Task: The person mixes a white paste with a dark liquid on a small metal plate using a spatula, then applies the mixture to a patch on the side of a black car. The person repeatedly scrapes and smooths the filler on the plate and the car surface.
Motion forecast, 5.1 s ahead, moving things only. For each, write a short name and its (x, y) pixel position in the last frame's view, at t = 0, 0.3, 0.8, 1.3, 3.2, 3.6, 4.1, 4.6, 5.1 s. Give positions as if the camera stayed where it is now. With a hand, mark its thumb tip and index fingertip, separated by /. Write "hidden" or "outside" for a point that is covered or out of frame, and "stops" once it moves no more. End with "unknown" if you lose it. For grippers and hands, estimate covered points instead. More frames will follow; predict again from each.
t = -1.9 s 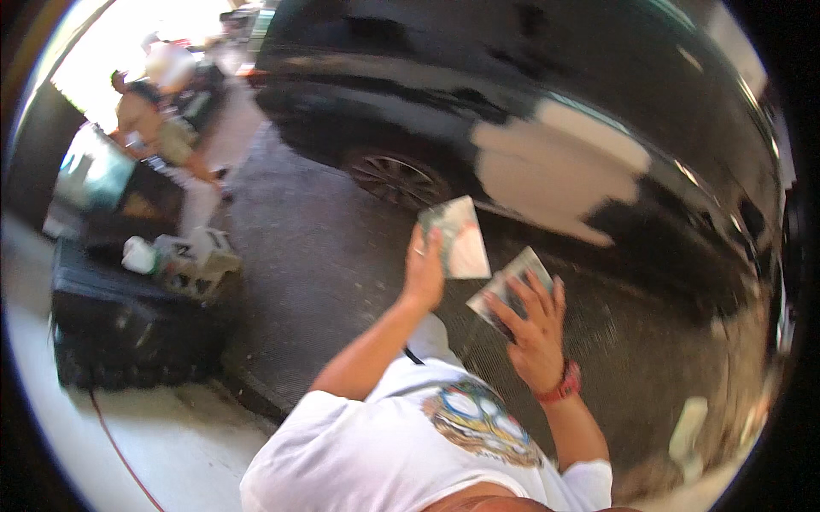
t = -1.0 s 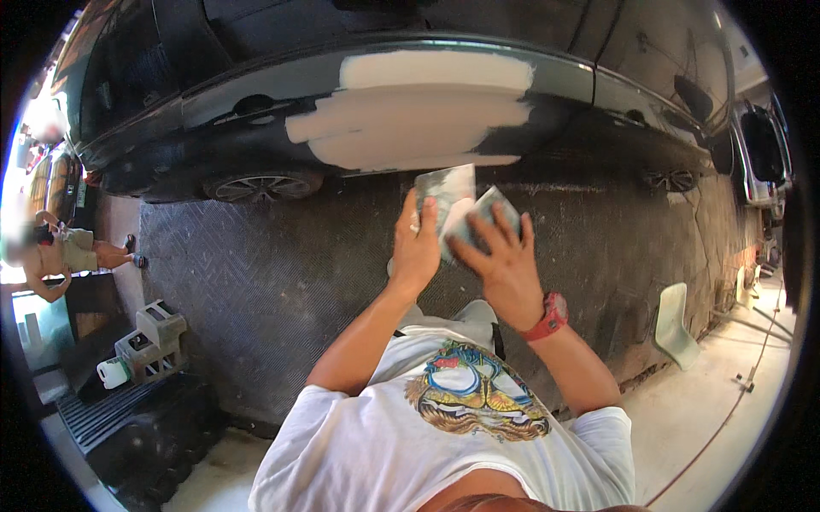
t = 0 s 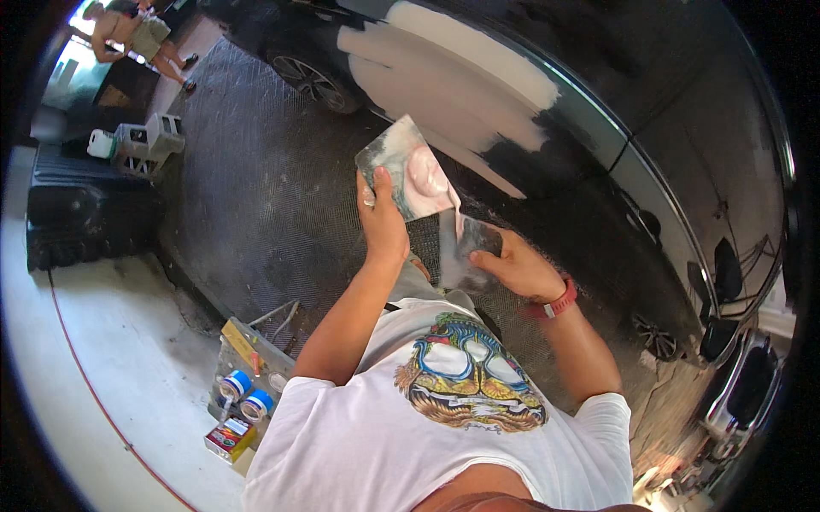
metal mixing plate with pink filler: (409, 170) (442, 209) (364, 157) (416, 174) (416, 194) (477, 196) (431, 197) (436, 191) (423, 190)
flat metal filler spreader: (469, 251) (501, 198) (416, 168) (463, 115) (504, 203) (512, 153) (492, 182) (467, 125) (477, 154)
left hand: (385, 169)/(384, 153) (413, 174)/(428, 165) (341, 161)/(346, 156) (386, 179)/(386, 168) (401, 212)/(382, 206) (439, 200)/(437, 181) (415, 213)/(399, 202) (415, 202)/(402, 188) (409, 200)/(395, 187)
right hand: (482, 241)/(474, 220) (507, 183)/(500, 160) (447, 185)/(401, 182) (493, 126)/(449, 122) (506, 177)/(479, 165) (510, 141)/(482, 126) (518, 182)/(486, 204) (498, 131)/(461, 135) (514, 154)/(472, 162)

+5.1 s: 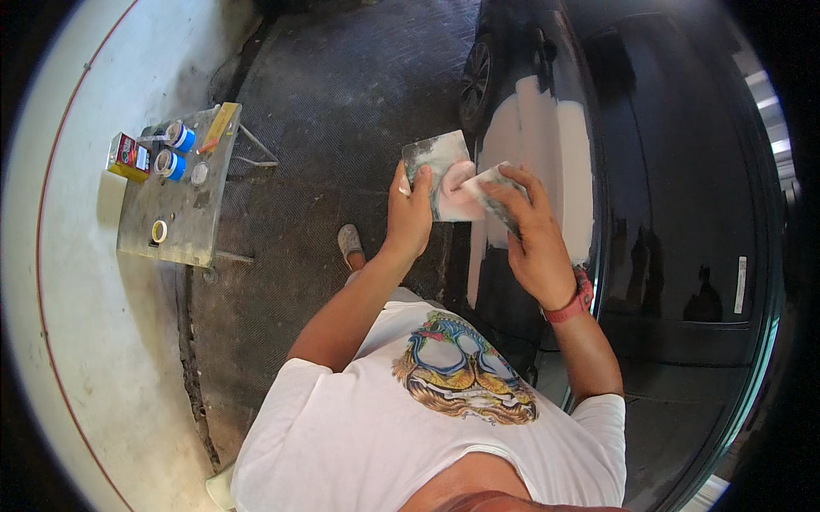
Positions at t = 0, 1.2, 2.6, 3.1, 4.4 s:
metal mixing plate with pink filler: (441, 177) (454, 190) (446, 181) (448, 207) (418, 190)
flat metal filler spreader: (496, 195) (495, 217) (483, 199) (508, 185) (487, 182)
left hand: (427, 167)/(431, 156) (434, 176)/(439, 166) (422, 167)/(429, 156) (429, 178)/(429, 167) (396, 169)/(403, 164)
right hand: (514, 229)/(488, 192) (496, 232)/(499, 192) (491, 237)/(476, 196) (516, 218)/(498, 177) (493, 208)/(470, 177)

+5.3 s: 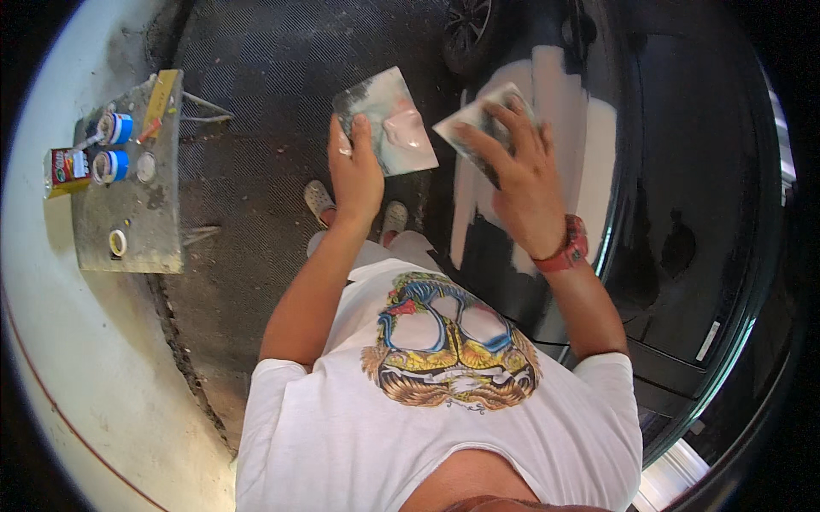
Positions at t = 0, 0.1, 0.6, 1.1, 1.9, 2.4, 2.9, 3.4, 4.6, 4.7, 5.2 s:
metal mixing plate with pink filler: (387, 123) (389, 126) (307, 243) (338, 247) (327, 252) (329, 248) (329, 247) (326, 250) (326, 243) (326, 244) (323, 238)
flat metal filler spreader: (488, 132) (459, 138) (602, 165) (578, 224) (580, 224) (579, 237) (580, 237) (583, 205) (590, 172) (589, 172) (595, 149)
left hand: (356, 117)/(356, 105) (364, 123)/(361, 113) (294, 256)/(297, 247) (323, 261)/(327, 254) (313, 265)/(318, 256) (315, 261)/(320, 252) (316, 261)/(320, 253) (312, 262)/(317, 255) (313, 255)/(319, 248) stops
right hand: (501, 162)/(458, 129) (488, 177)/(440, 153) (621, 174)/(592, 170) (584, 243)/(572, 243) (583, 243)/(574, 244) (580, 257)/(573, 257) (586, 254)/(573, 256) (594, 218)/(575, 222) (607, 186)/(580, 190) (606, 187)/(580, 191) (616, 162)/(586, 166)

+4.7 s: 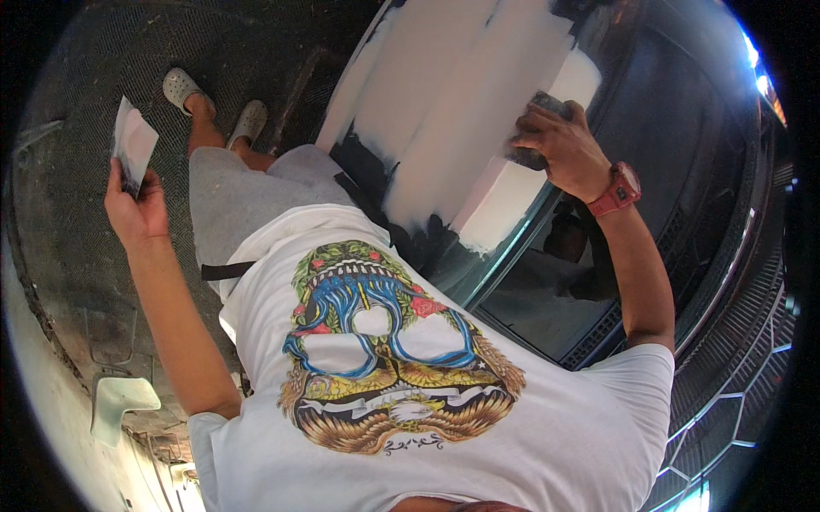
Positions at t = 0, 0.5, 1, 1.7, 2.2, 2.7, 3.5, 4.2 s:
metal mixing plate with pink filler: (135, 145) (132, 135) (128, 143) (127, 146) (124, 148) (124, 144) (215, 93) (151, 177)
flat metal filler spreader: (538, 129) (563, 107) (563, 114) (572, 101) (578, 72) (580, 61) (350, 146) (281, 275)
left hand: (113, 164)/(124, 152) (110, 156)/(120, 146) (107, 164)/(119, 154) (108, 167)/(118, 157) (106, 168)/(116, 159) (105, 165)/(116, 154) (135, 120)/(156, 83) (115, 240)/(106, 187)
right hand: (552, 157)/(516, 147) (582, 135)/(541, 121) (586, 135)/(545, 125) (596, 118)/(559, 108) (603, 92)/(564, 78) (605, 83)/(571, 67) (362, 202)/(288, 187) (343, 316)/(230, 322)

